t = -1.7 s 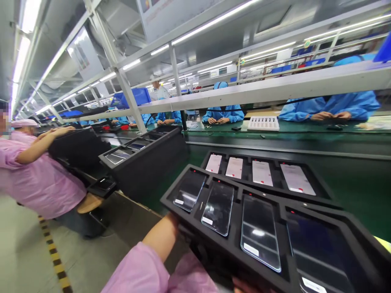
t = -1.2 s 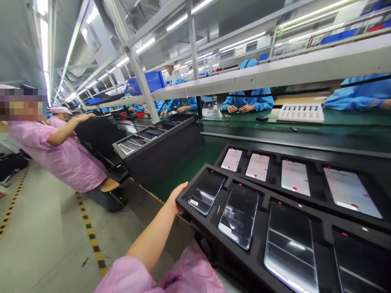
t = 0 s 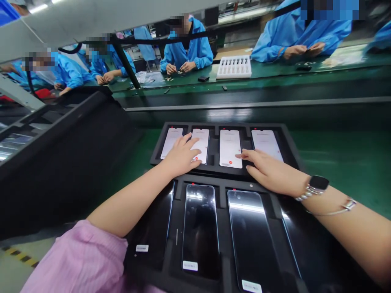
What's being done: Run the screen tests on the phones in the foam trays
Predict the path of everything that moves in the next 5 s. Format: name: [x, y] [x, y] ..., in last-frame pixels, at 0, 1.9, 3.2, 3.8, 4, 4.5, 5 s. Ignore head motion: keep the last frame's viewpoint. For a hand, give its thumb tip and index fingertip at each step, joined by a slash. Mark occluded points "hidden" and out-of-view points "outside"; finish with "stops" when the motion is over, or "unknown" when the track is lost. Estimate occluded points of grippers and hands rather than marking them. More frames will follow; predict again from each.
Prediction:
left hand: [198, 161]/[199, 154] [169, 199]/[174, 172] [221, 255]/[215, 217] [213, 240]/[213, 205] [177, 256]/[179, 214] outside/[180, 244] [184, 208]/[180, 179]
right hand: [248, 164]/[238, 157] [301, 249]/[304, 221] [253, 263]/[258, 238] [251, 260]/[254, 233] outside/[284, 263] outside/[269, 273] [270, 240]/[269, 216]

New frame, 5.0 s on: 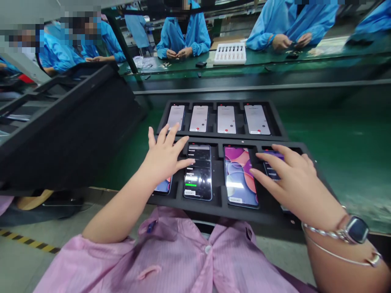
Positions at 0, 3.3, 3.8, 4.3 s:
left hand: [191, 161]/[187, 140] [199, 225]/[185, 197] [192, 223]/[186, 190] [195, 181]/[190, 161]

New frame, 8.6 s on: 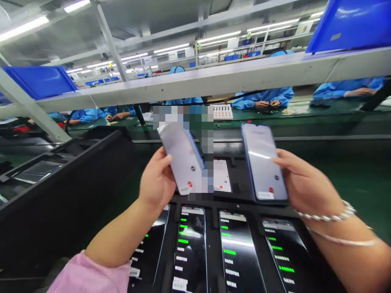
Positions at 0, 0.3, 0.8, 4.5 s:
blue-edged smartphone: [182, 157] [203, 171] [209, 183] hidden
blue-edged smartphone: [265, 162] [247, 166] [241, 166] [251, 175]
left hand: [171, 155]/[170, 147] [194, 165]/[197, 157] [216, 189]/[192, 159] unknown
right hand: [266, 161]/[260, 155] [250, 163]/[245, 159] [249, 171]/[237, 158] [250, 160]/[249, 159]

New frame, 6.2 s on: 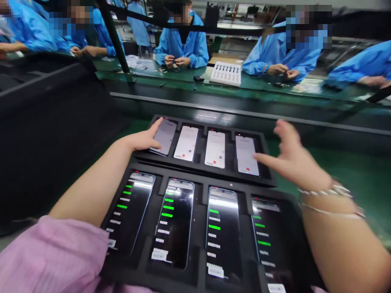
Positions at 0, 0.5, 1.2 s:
left hand: [161, 147]/[159, 119] [167, 139]/[158, 119] [169, 137]/[159, 119]

